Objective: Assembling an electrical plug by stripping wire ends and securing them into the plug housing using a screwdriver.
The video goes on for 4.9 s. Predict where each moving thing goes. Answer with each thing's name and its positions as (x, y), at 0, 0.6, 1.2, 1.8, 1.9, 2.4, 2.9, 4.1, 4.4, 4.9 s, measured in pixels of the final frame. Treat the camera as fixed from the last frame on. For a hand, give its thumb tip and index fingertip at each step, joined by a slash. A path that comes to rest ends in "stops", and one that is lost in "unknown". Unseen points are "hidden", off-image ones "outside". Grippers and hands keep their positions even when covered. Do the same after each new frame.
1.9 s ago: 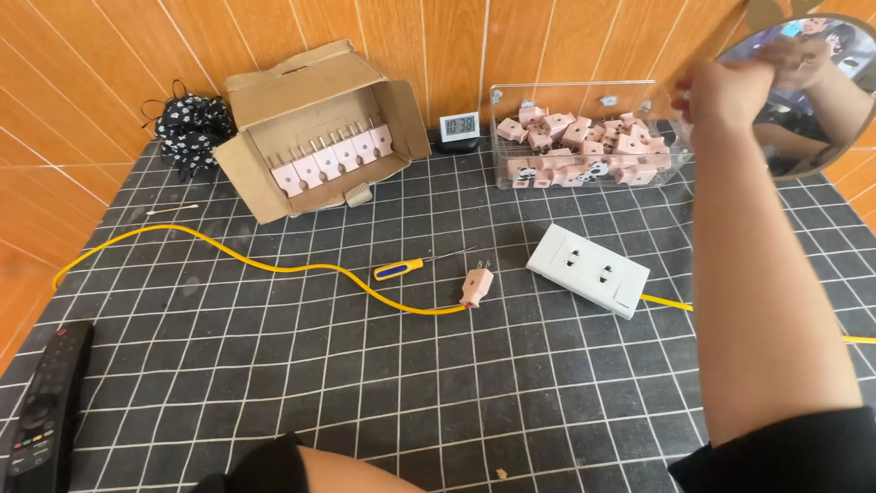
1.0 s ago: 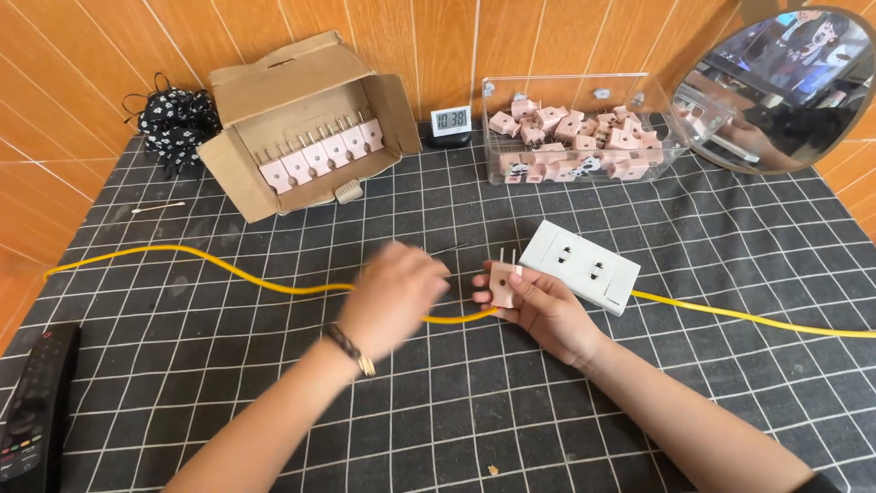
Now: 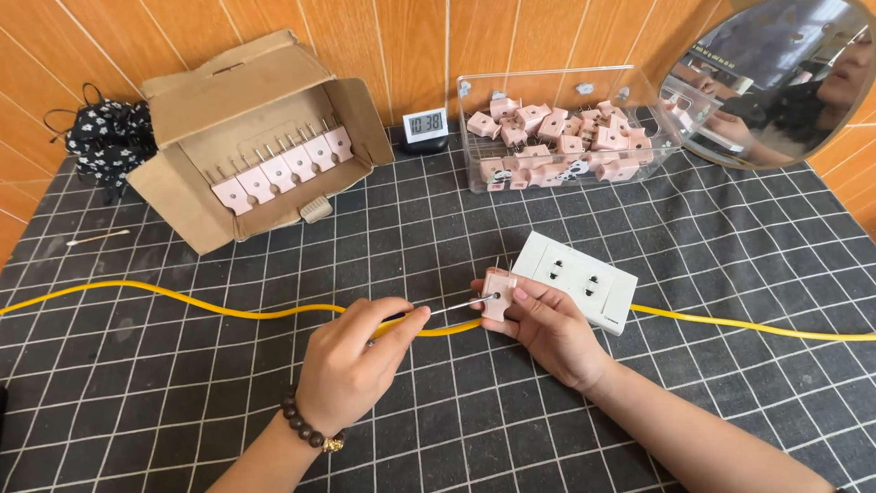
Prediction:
yellow-handled screwdriver: (409, 316) (415, 326) (412, 309) (406, 318) (409, 311) (407, 316) (406, 315) (407, 311) (408, 311) (416, 333)
pink plug housing half: (500, 294) (499, 302) (504, 299) (500, 304) (501, 303) (499, 305) (501, 305) (500, 303) (504, 305) (511, 309)
left hand: (410, 318)/(422, 309) (405, 326)/(413, 317) (406, 318)/(420, 293) (415, 320)/(420, 301) (402, 322)/(417, 284) (397, 305)/(410, 305) (416, 319)/(417, 294) (406, 317)/(415, 297) (407, 323)/(415, 294) (409, 319)/(415, 321)
right hand: (514, 293)/(485, 277) (500, 309)/(483, 287) (502, 296)/(490, 276) (497, 300)/(486, 278) (497, 299)/(486, 277) (494, 303)/(485, 281) (494, 301)/(484, 280) (494, 299)/(485, 282) (493, 300)/(482, 284) (501, 296)/(492, 293)

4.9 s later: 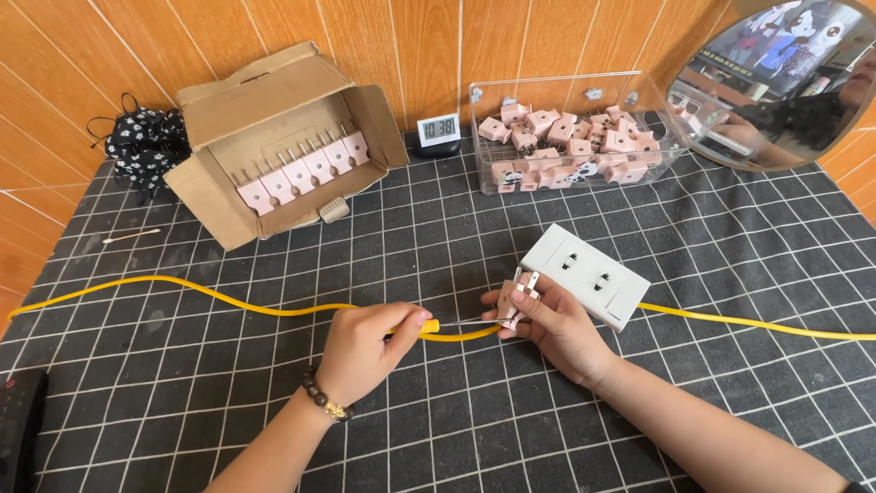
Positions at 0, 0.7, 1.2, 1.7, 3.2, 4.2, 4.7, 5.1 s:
yellow-handled screwdriver: (430, 326) (442, 367) (436, 349) (433, 345) (433, 327) (435, 304) stops
pink plug housing half: (521, 304) (516, 310) (532, 276) (547, 254) (539, 260) stops
pink plug cover with screw: (505, 301) (427, 245) stops
white power socket strip: (586, 275) (586, 275) (597, 262) (636, 232) stops
brass plug prong: hidden (511, 284) (494, 271) (486, 259) (501, 280) (505, 280) stops
brass plug prong: hidden (520, 285) (522, 274) (496, 258) (518, 286) stops
left hand: (424, 311)/(429, 314) (440, 359)/(446, 346) (437, 346)/(445, 328) (436, 345)/(443, 324) (445, 337)/(438, 306) (423, 312)/(437, 297) (425, 314)/(444, 300) (428, 315)/(442, 294)
right hand: (512, 290)/(503, 289) (506, 302)/(485, 297) (514, 290)/(520, 264) (527, 281)/(535, 236) (519, 287)/(511, 278) (521, 288)/(511, 279) stops

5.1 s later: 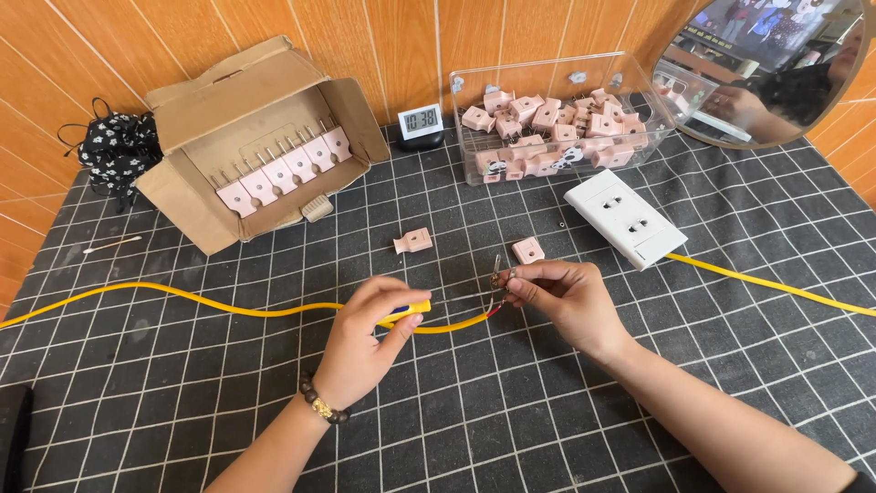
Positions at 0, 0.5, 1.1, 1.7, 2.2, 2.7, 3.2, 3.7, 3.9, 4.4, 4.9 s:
yellow-handled screwdriver: (420, 307) (423, 308) (417, 359) (420, 371) (412, 368) (412, 365) (427, 391) (421, 348) (417, 310) stops
yellow cable with stripped ends: (229, 310) (228, 325) (221, 313) (220, 283) (226, 283) (233, 294) (218, 321) (210, 334) (212, 324) (233, 312) (242, 310)
brass plug prong: (497, 271) (497, 271) (498, 276) (495, 284) (490, 290) (473, 271) stops
brass plug prong: (511, 278) (513, 278) (516, 283) (522, 278) (480, 266) (486, 265) (511, 302) stops
left hand: (415, 312)/(428, 290) (413, 306)/(425, 296) (443, 350)/(441, 331) (443, 348)/(444, 340) (441, 347)/(440, 333) (441, 340)/(439, 332) (454, 364)/(454, 358) (454, 365)/(442, 308) (425, 322)/(419, 301) (422, 319)/(425, 299) (405, 326)/(432, 306)
right hand: (509, 285)/(503, 276) (511, 286)/(505, 276) (517, 290)/(507, 281) (524, 282)/(517, 278) (522, 275)/(511, 263) (513, 271)/(497, 257) (510, 280)/(494, 284) stops

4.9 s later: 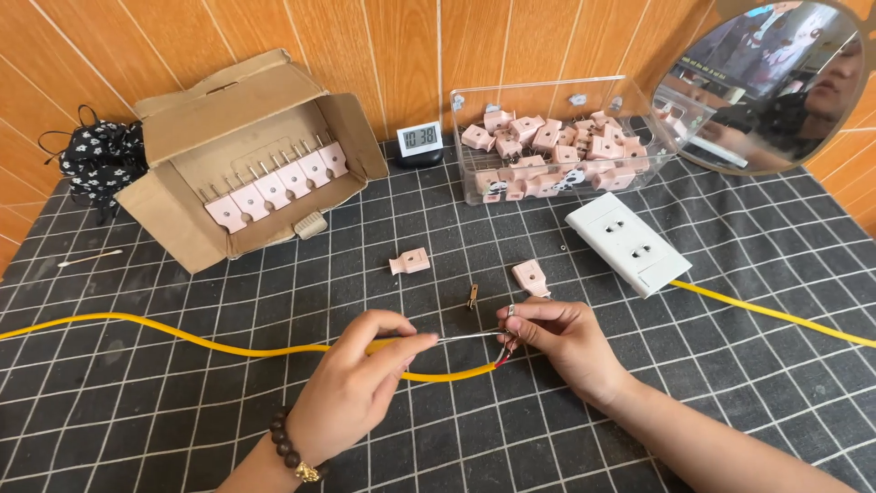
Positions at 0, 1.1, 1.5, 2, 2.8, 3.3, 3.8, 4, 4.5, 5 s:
yellow-handled screwdriver: (413, 342) (408, 327) (412, 390) (396, 356) (425, 416) (416, 393) (400, 400) (411, 409) (418, 405) (422, 407)
yellow cable with stripped ends: (222, 348) (218, 339) (221, 340) (199, 338) (164, 284) stops
pink plug housing half: (530, 278) (530, 278) (530, 278) (530, 278) (530, 278) (532, 295) (478, 371) (476, 384) (474, 387) (475, 392)
brass plug prong: (511, 325) (514, 314) (517, 308) (515, 311) (469, 387) (461, 377) (463, 374) (466, 381) stops
left hand: (401, 358)/(430, 337) (398, 335)/(410, 316) (430, 370)/(427, 360) (402, 347)/(407, 347) (457, 392)/(462, 377) (445, 376)/(452, 374) (442, 378)/(449, 367) (448, 385)/(455, 373) (444, 376)/(450, 379) (437, 378)/(450, 384)
right hand: (509, 324)/(499, 316) (515, 315)/(504, 305) (523, 313)/(513, 295) (520, 309)/(513, 304) (479, 375)/(472, 353) (523, 304)/(527, 282) (478, 387)/(448, 361) (468, 401)/(443, 383) (466, 398)/(444, 384) (462, 401)/(448, 400)

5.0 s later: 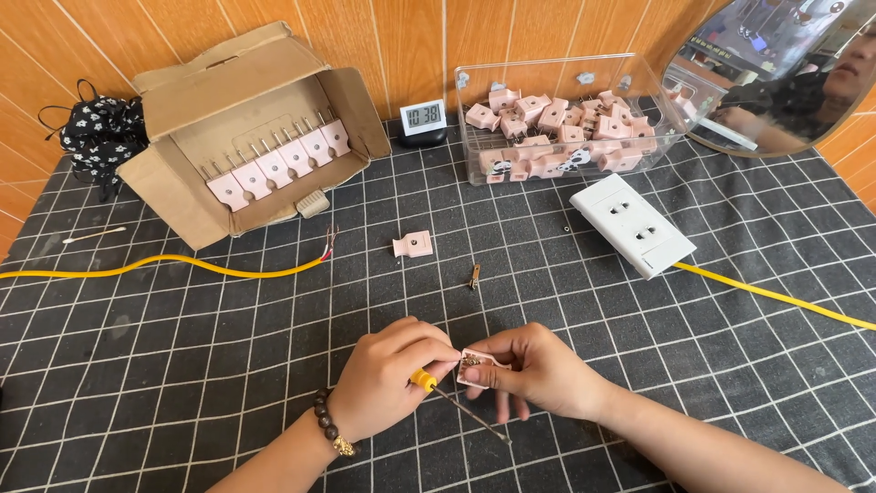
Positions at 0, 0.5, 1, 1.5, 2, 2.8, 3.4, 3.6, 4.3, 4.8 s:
yellow-handled screwdriver: (426, 382) (426, 385) (397, 317) (413, 310) (427, 337) (429, 332) (431, 327) (431, 335) (408, 283) (411, 303)
pink plug housing half: (478, 368) (476, 374) (503, 318) (520, 296) (523, 298) (516, 300) (517, 298) (513, 300) (487, 305) (476, 381)
brass plug prong: (475, 277) (475, 277) (475, 277) (475, 277) (475, 277) (475, 277) (475, 277) (475, 277) (475, 280) (465, 320)
brass plug prong: (467, 362) (468, 365) (494, 307) (509, 283) (505, 288) (499, 287) (500, 284) (497, 287) (479, 297) (462, 377)
left hand: (441, 354)/(454, 359) (443, 354)/(454, 364) (423, 326)/(397, 300) (416, 324)/(415, 297) (425, 342)/(429, 327) (423, 343)/(426, 312) (434, 339)/(435, 326) (423, 338)/(425, 316) (394, 311)/(414, 288) (429, 350)/(457, 327)
right hand: (465, 376)/(452, 376) (464, 380)/(454, 383) (488, 322)/(479, 326) (507, 299)/(501, 295) (506, 305)/(500, 284) (504, 306)/(502, 297) (504, 302)/(505, 304) (501, 304)/(501, 299) (485, 316)/(475, 271) (469, 391)/(442, 360)

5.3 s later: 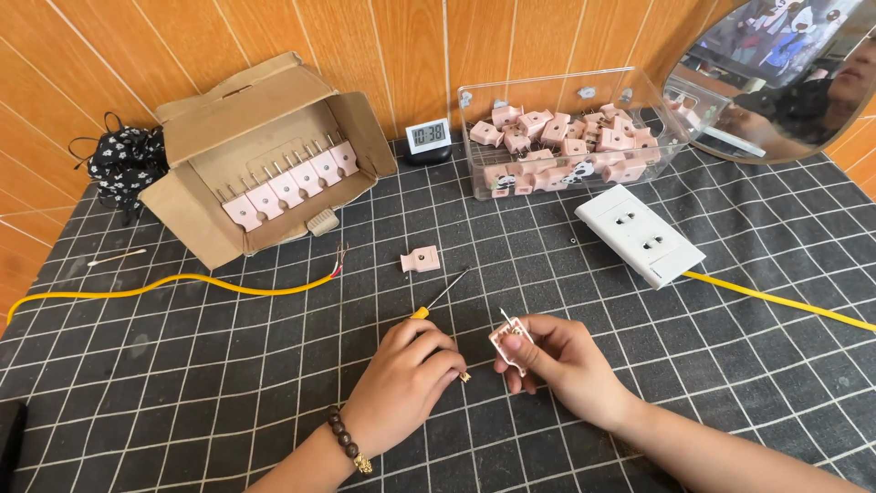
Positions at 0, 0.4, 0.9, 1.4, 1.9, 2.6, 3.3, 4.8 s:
yellow-handled screwdriver: (419, 315) (419, 315) (419, 315) (419, 315) (419, 315) (419, 315) (418, 318) (439, 344)
pink plug housing half: (512, 342) (496, 357) (491, 362) (496, 370) (496, 369) (492, 371) (517, 332) (533, 295)
brass plug prong: (463, 375) (473, 366) (486, 366) (478, 369) (476, 366) (473, 365) (502, 315) (521, 278)
brass plug prong: (511, 325) (492, 336) (485, 345) (482, 350) (484, 348) (480, 351) (515, 311) (534, 277)
left hand: (458, 370)/(460, 372) (461, 372)/(468, 365) (470, 379)/(482, 370) (463, 372)/(474, 366) (458, 365)/(467, 358) (460, 366)/(471, 362) (420, 341)/(421, 301) (440, 359)/(438, 332)
right hand: (506, 339)/(496, 355) (491, 352)/(474, 367) (485, 378)/(472, 379) (486, 371)/(475, 384) (490, 356)/(476, 381) (487, 367)/(474, 384) (510, 330)/(504, 334) (526, 299)/(511, 284)

